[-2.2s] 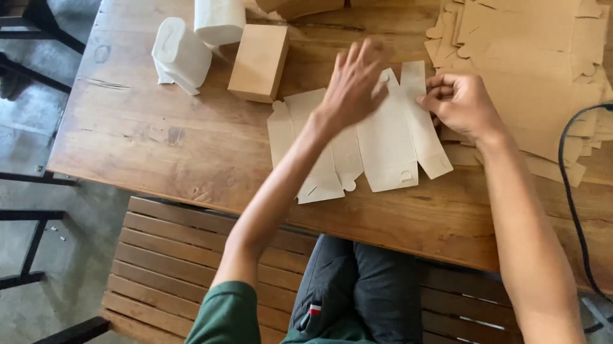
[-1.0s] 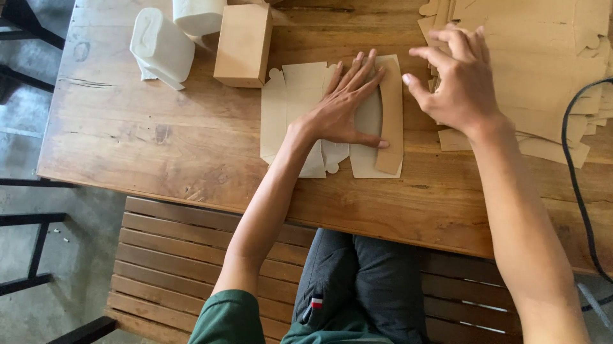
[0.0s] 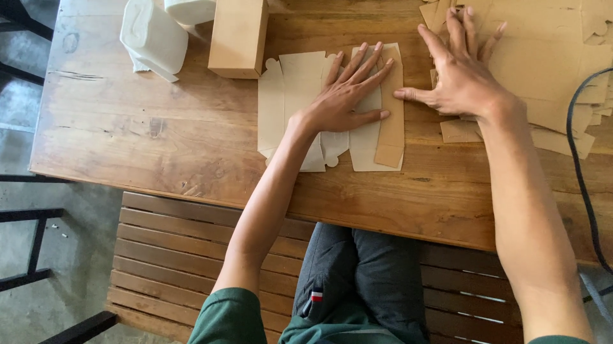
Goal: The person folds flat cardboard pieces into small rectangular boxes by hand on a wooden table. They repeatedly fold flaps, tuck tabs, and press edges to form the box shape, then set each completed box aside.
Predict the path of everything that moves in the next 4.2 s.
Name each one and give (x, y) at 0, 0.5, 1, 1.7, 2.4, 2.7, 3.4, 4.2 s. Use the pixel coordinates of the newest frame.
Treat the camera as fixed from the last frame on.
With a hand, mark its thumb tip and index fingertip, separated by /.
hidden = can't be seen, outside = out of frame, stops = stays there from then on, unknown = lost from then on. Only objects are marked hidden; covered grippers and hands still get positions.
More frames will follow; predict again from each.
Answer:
left hand: (389, 113)/(393, 61) (389, 116)/(394, 61) (391, 142)/(394, 60) stops
right hand: (396, 96)/(420, 24) (400, 117)/(414, 26) (402, 150)/(408, 47) (395, 102)/(406, 52) (396, 77)/(409, 53) (396, 107)/(405, 53) (398, 130)/(407, 45) (397, 70)/(409, 48)

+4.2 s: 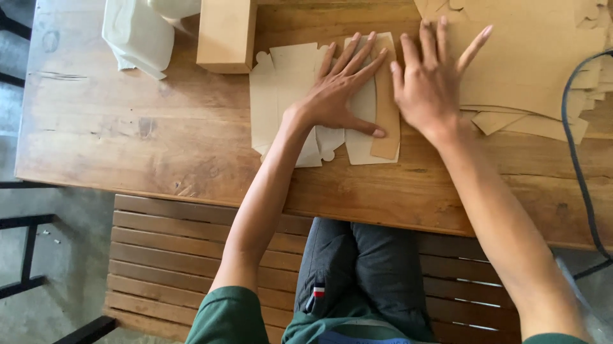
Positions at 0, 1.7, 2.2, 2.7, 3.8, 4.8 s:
flat die-cut cardboard box blank: (335, 101) (336, 103) (334, 102) (335, 104) (334, 125) (310, 101)
right hand: (390, 61)/(400, 38) (392, 52)/(420, 6) (390, 103)/(417, 37) (394, 122)/(420, 37) (431, 81)/(392, 77) (407, 99)/(412, 80)

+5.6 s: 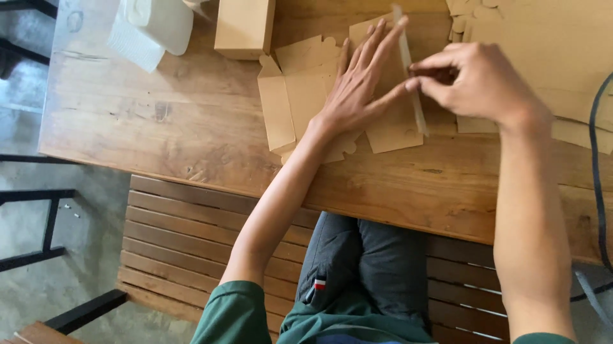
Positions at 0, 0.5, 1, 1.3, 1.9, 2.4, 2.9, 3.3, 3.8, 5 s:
left hand: (414, 84)/(405, 25) (409, 110)/(412, 46) (404, 128)/(405, 44) (405, 128)/(406, 42) (407, 122)/(406, 44) (406, 123)/(408, 43) (405, 120)/(405, 47) (403, 96)/(405, 38) (403, 94)/(403, 39) (405, 92)/(397, 34)
right hand: (423, 85)/(415, 72) (422, 83)/(438, 31) (409, 106)/(433, 26) (410, 114)/(433, 27) (413, 90)/(430, 31) (415, 94)/(427, 40) (410, 97)/(429, 53) (413, 99)/(435, 57) (407, 47)/outside (414, 100)/(442, 46)

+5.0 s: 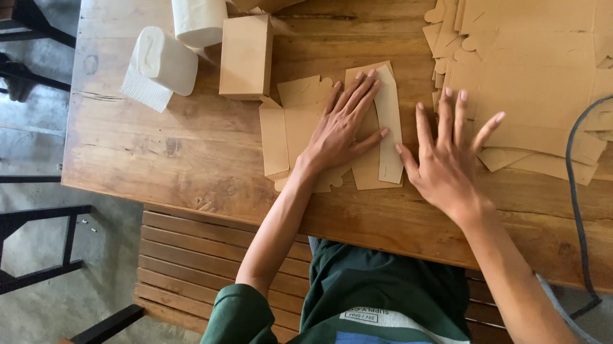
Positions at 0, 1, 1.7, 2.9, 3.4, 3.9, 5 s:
right hand: (393, 145)/(416, 96) (383, 93)/(408, 44) (385, 108)/(404, 68) (388, 105)/(404, 66) (387, 88)/(401, 54) (394, 130)/(404, 92) (391, 87)/(405, 49)

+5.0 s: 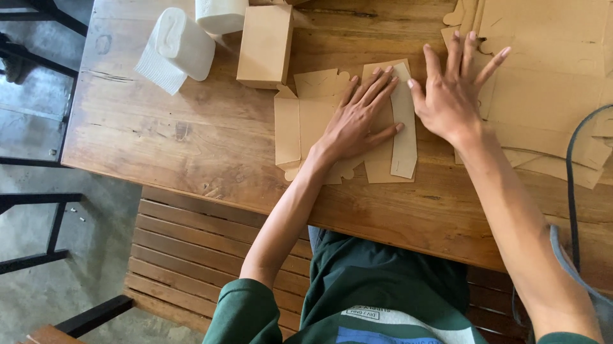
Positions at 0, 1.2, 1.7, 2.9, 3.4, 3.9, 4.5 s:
flat die-cut cardboard box blank: (354, 123) (358, 126) (362, 127) (390, 90) (390, 96) (385, 97) (383, 100)
left hand: (403, 126)/(397, 77) (386, 114)/(388, 69) (352, 193)/(344, 134) unknown
right hand: (407, 84)/(424, 48) (426, 138)/(392, 105) (439, 130)/(428, 119) (403, 158)/(409, 172) (406, 164)/(419, 171) unknown

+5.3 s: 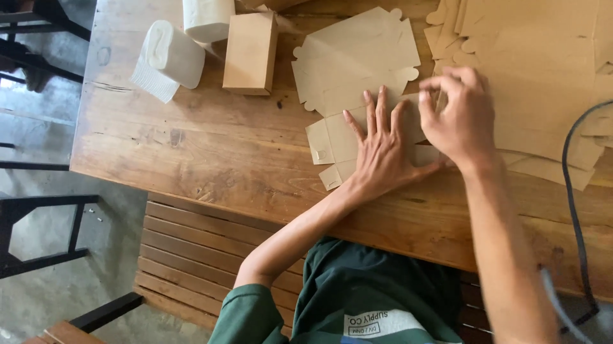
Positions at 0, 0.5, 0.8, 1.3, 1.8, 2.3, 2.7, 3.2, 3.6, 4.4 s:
left hand: (443, 167)/(401, 98) (445, 157)/(402, 117) (445, 150)/(407, 114) (405, 153)/(402, 133) (400, 152)/(395, 128) stops
right hand: (425, 95)/(425, 91) (434, 29)/(427, 33) (429, 36)/(428, 34) (434, 117)/(435, 98) (407, 165)/(415, 103) (410, 147)/(418, 99) (407, 161)/(411, 106) (406, 161)/(412, 106) (408, 143)/(414, 105) (411, 171)/(410, 107)

